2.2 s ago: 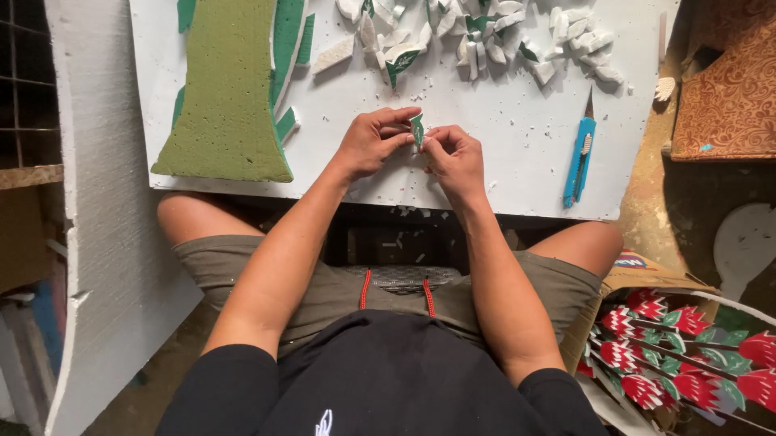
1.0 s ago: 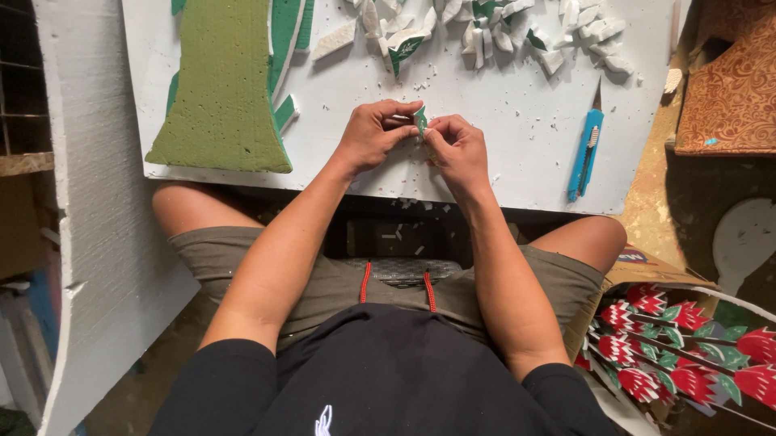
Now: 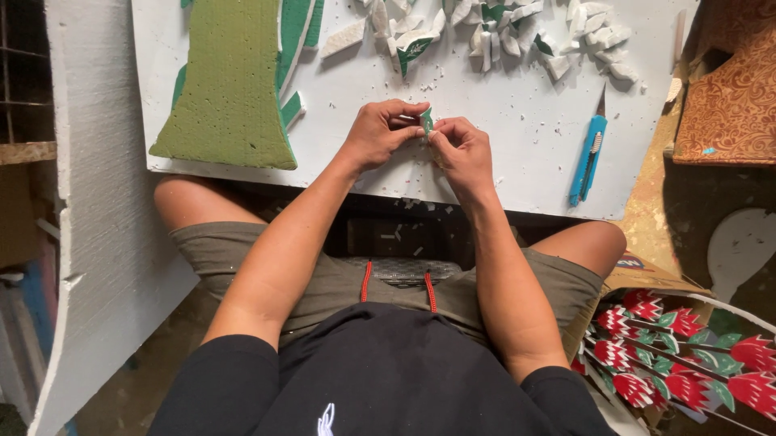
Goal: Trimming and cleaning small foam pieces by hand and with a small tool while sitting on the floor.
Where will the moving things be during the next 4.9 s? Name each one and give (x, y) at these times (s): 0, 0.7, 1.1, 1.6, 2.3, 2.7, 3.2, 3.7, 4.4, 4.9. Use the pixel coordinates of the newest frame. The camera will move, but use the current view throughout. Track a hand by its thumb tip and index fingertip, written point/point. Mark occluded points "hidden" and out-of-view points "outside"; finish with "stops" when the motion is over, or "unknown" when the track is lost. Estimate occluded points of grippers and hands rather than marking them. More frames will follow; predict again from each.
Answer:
left hand: (426, 136)/(427, 107) (427, 135)/(426, 105) (426, 134)/(426, 103) (420, 126)/(427, 103) (420, 136)/(422, 89) (422, 126)/(421, 107) (421, 132)/(424, 113) (422, 135)/(425, 115) stops
right hand: (432, 138)/(430, 143) (430, 139)/(430, 145) (434, 134)/(432, 139) (434, 132)/(432, 136) stops

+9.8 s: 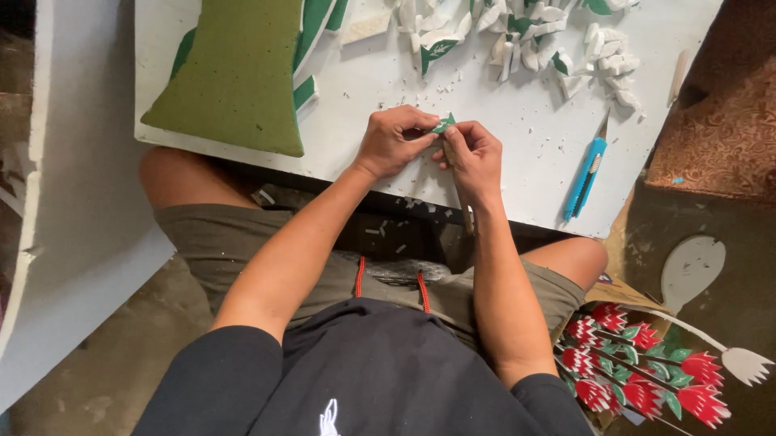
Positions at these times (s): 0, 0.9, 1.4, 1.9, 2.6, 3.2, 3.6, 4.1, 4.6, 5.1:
right hand: (450, 130)/(445, 136) (449, 130)/(446, 135) (445, 133)/(444, 139) (448, 131)/(445, 139) (453, 128)/(448, 136) (450, 130)/(443, 135) (466, 126)/(459, 131) (477, 120)/(471, 126) (445, 127)/(442, 134) (446, 128)/(441, 136)

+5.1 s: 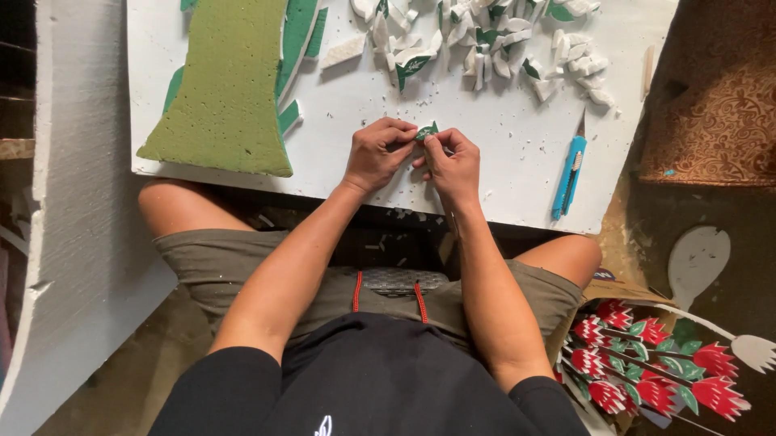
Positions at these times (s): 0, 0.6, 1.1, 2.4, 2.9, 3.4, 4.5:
right hand: (428, 139)/(424, 146) (429, 137)/(424, 146) (428, 138)/(423, 146) (428, 137)/(424, 147) (426, 139)/(422, 148) (427, 139)/(421, 147) (451, 131)/(446, 137)

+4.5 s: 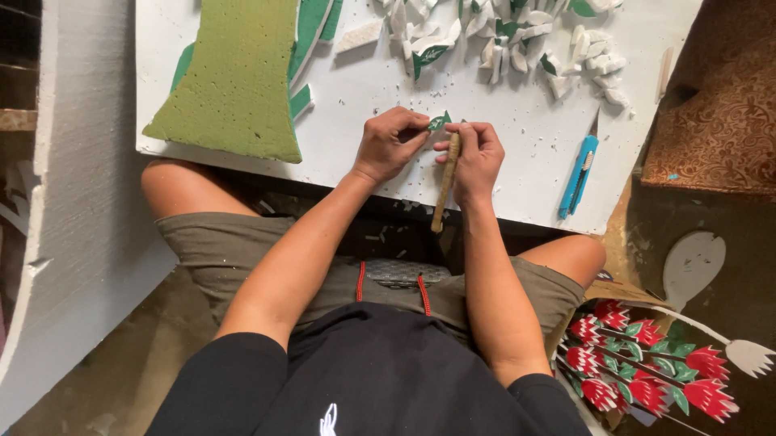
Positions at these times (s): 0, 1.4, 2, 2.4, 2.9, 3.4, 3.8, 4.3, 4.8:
small green and white foam leaf: (438, 122) hidden (425, 42) stops
small green and white foam leaf: hidden hidden (425, 118) (428, 118) (433, 110) (437, 101) (445, 111) stops
wooden-handled carving tool: (446, 180) (484, 181) (478, 177) (452, 173) (446, 177) (464, 167) (458, 174) stops
left hand: (430, 131)/(429, 125) (470, 38)/(473, 21) (425, 119)/(420, 101) (427, 111)/(427, 98) (426, 122)/(434, 96) (426, 121)/(430, 96) (436, 127)/(441, 112) stops
right hand: (465, 124)/(459, 130) (485, 124)/(480, 131) (482, 122)/(478, 127) (446, 119)/(445, 123) (455, 119)/(452, 123) (471, 112)/(471, 117) (455, 115)/(454, 121) stops

